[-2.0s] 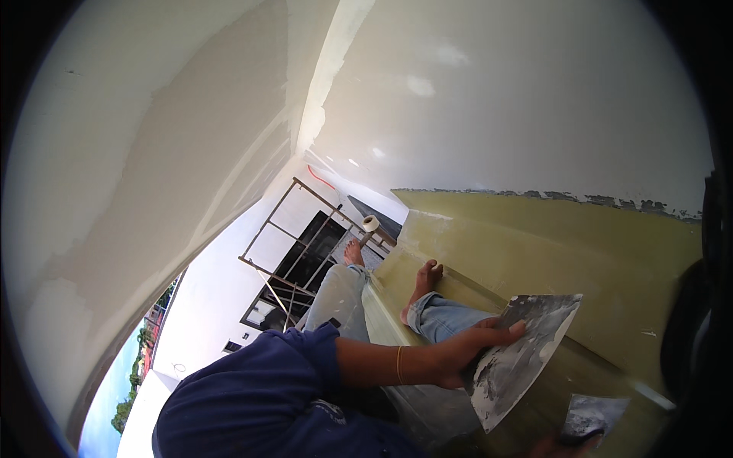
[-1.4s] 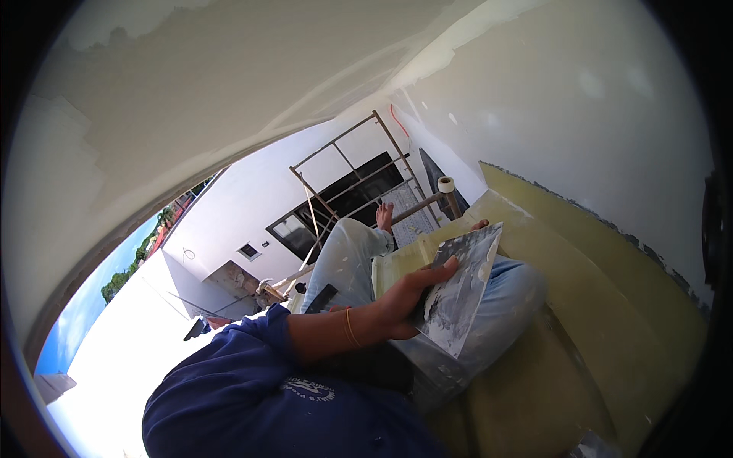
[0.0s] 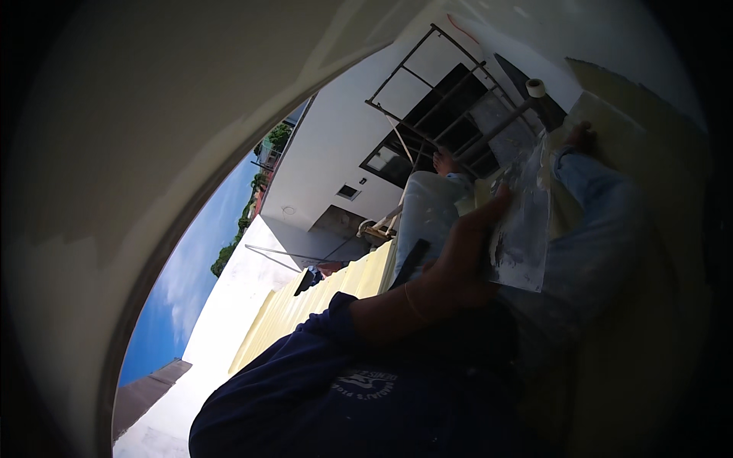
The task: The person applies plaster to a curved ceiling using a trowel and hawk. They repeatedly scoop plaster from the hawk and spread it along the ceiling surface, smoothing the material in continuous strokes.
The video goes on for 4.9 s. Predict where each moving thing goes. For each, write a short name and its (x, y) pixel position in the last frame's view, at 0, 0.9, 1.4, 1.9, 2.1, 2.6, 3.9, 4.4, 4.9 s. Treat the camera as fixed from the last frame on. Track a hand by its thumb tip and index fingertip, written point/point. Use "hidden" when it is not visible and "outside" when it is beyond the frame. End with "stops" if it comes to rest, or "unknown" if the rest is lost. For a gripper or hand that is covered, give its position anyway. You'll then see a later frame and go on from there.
wide metal plaster scraper: (520, 223) (469, 203) (444, 195) (462, 143) (469, 104) (422, 189) hidden (406, 251) (386, 253)
small metal plaster scraper: hidden hidden hidden hidden hidden hidden (336, 346) (372, 346) (327, 390)
left hand: (502, 178)/(524, 205) (459, 188)/(474, 191) (430, 185)/(447, 191) (445, 120)/(468, 128) (441, 87)/(470, 97) (407, 177)/(422, 181) (377, 259)/(383, 251) (395, 253)/(401, 248) (383, 260)/(392, 249)

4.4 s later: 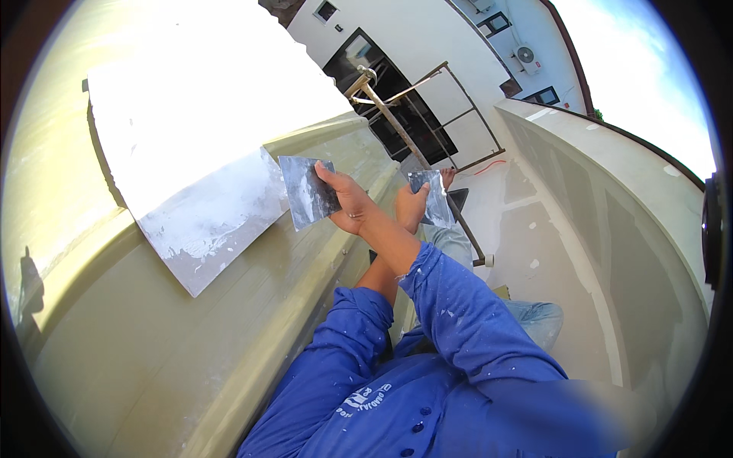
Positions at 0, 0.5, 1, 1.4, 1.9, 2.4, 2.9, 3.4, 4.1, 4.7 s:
wide metal plaster scraper: (431, 197) (431, 174) (398, 161) (369, 150) (330, 137) (352, 126) (363, 142) (365, 144) (369, 139) (381, 151)
small metal plaster scraper: (309, 190) (165, 146) (152, 109) (150, 93) (147, 109) (156, 146) (219, 205) (216, 217) (187, 184) (211, 215)
left hand: (428, 183)/(429, 187) (423, 170)/(431, 178) (416, 158)/(419, 160) (388, 144)/(394, 145) (337, 130)/(343, 124) (339, 133)/(346, 131) (346, 138)/(346, 137) (346, 137)/(347, 136) (356, 142)/(358, 143) (364, 145)/(366, 148)
right hand: (318, 160)/(307, 167) (180, 158)/(176, 147) (160, 105)/(145, 110) (156, 95)/(154, 94) (152, 112)/(157, 107) (180, 147)/(157, 140) (254, 206)/(210, 189) (239, 233)/(199, 209) (209, 188)/(182, 186) (231, 210)/(208, 209)

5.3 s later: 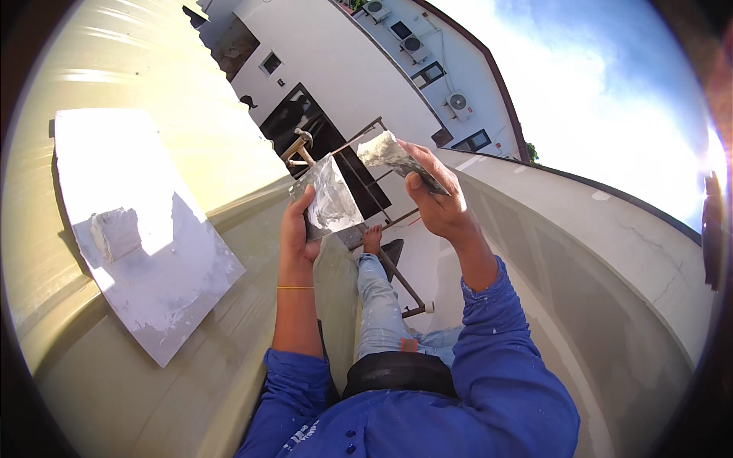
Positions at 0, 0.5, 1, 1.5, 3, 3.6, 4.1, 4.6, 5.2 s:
wide metal plaster scraper: (328, 199) (354, 199) (347, 203) (342, 206) (351, 227) (398, 248) (466, 309) (470, 301) (486, 306)
small metal plaster scraper: (401, 161) (393, 203) (242, 211) (175, 252) (246, 279) (520, 334) (522, 372) (526, 398) (530, 394)
left hand: (311, 188)/(321, 183) (331, 177)/(345, 168) (312, 189)/(319, 188) (334, 202)/(338, 203) (340, 214)/(339, 215) (398, 236)/(402, 237) (472, 296)/(472, 298) (480, 291)/(479, 293) (496, 295)/(495, 297)
right hand: (397, 183)/(390, 144) (391, 235)/(369, 211) (277, 200)/(230, 192) (201, 249)/(166, 256) (255, 287)/(232, 276) (526, 337)/(522, 325) (528, 375)/(524, 366) (534, 400)/(528, 391) (537, 397)/(535, 388)

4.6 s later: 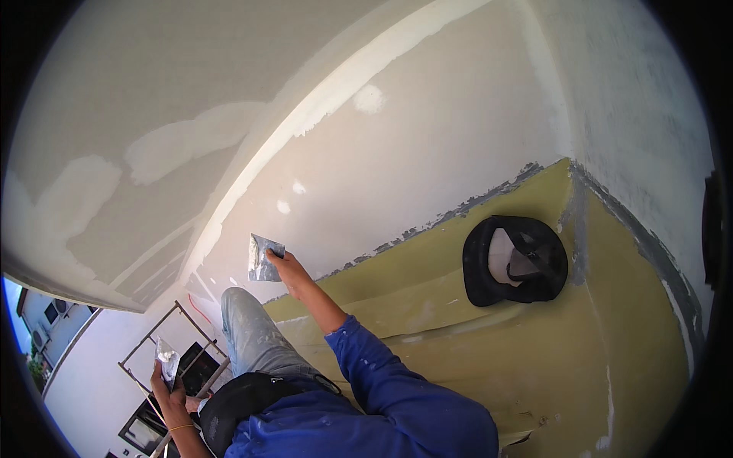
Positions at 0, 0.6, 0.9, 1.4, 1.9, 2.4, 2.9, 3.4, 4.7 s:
wide metal plaster scraper: (167, 364) (154, 363) (174, 362) (174, 344) (194, 331) (208, 318) (197, 321) (196, 315) (209, 268)
small metal plaster scraper: (266, 259) (258, 255) (241, 273) (218, 300) (255, 294) (217, 306) (229, 295) (219, 315) (311, 378)
left hand: (154, 358)/(159, 355) (141, 358)/(146, 354) (160, 358)/(167, 351) (164, 338)/(172, 335) (187, 324)/(194, 323) (199, 315)/(214, 315) (187, 316)/(198, 315) (192, 313)/(198, 311) (204, 266)/(214, 268)
right hand: (264, 250)/(260, 254) (257, 247)/(255, 246) (239, 266)/(238, 268) (219, 290)/(216, 296) (254, 289)/(254, 295) (218, 321)/(202, 302) (226, 305)/(225, 291) (218, 317)/(215, 306) (309, 360)/(316, 371)

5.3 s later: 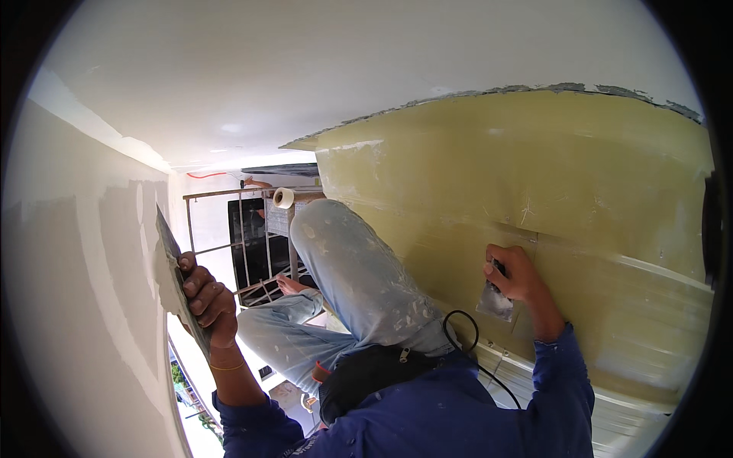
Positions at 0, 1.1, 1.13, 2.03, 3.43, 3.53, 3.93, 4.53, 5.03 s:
wide metal plaster scraper: (179, 281) (230, 257) (230, 251) (222, 235) (209, 253) (211, 255) (197, 251) (181, 256) (236, 256)
small metal plaster scraper: (497, 293) (518, 265) (517, 263) hidden outside (142, 33) (192, 185) (225, 264) (245, 273)
left hand: (173, 276)/(182, 263) (216, 253)/(223, 241) (216, 248)/(223, 236) (216, 235)/(220, 223) (200, 254)/(203, 245) (200, 255)/(203, 242) (179, 254)/(186, 238) (164, 262)/(170, 246) (211, 252)/(228, 235)
right hand: (483, 271)/(496, 268) (516, 226)/(513, 244) (517, 222)/(511, 241) unknown

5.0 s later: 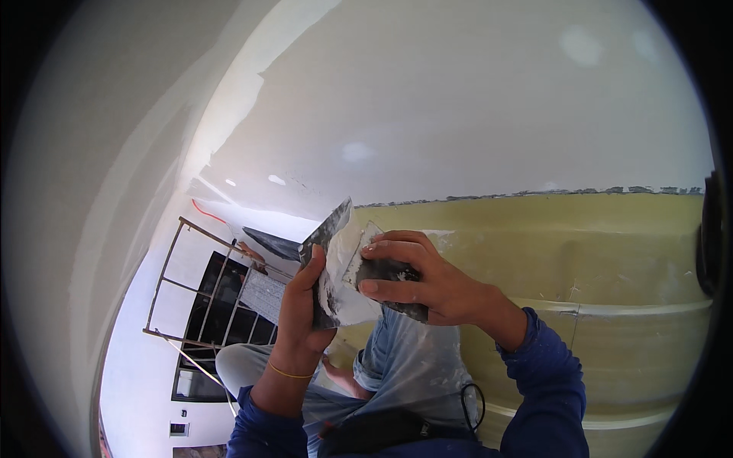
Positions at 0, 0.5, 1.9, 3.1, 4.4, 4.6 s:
wide metal plaster scraper: (337, 266) (326, 244) (250, 259) (252, 266) (331, 248) (331, 244)
small metal plaster scraper: (387, 273) (409, 249) hidden outside (400, 230) (437, 224)
left hand: (306, 246)/(338, 239) (297, 228)/(309, 218) (244, 259)/(250, 246) (234, 260)/(246, 254) (305, 227)/(336, 216) (300, 225)/(318, 216)
right hand: (400, 297)/(356, 289) (439, 278)/(379, 264) unknown

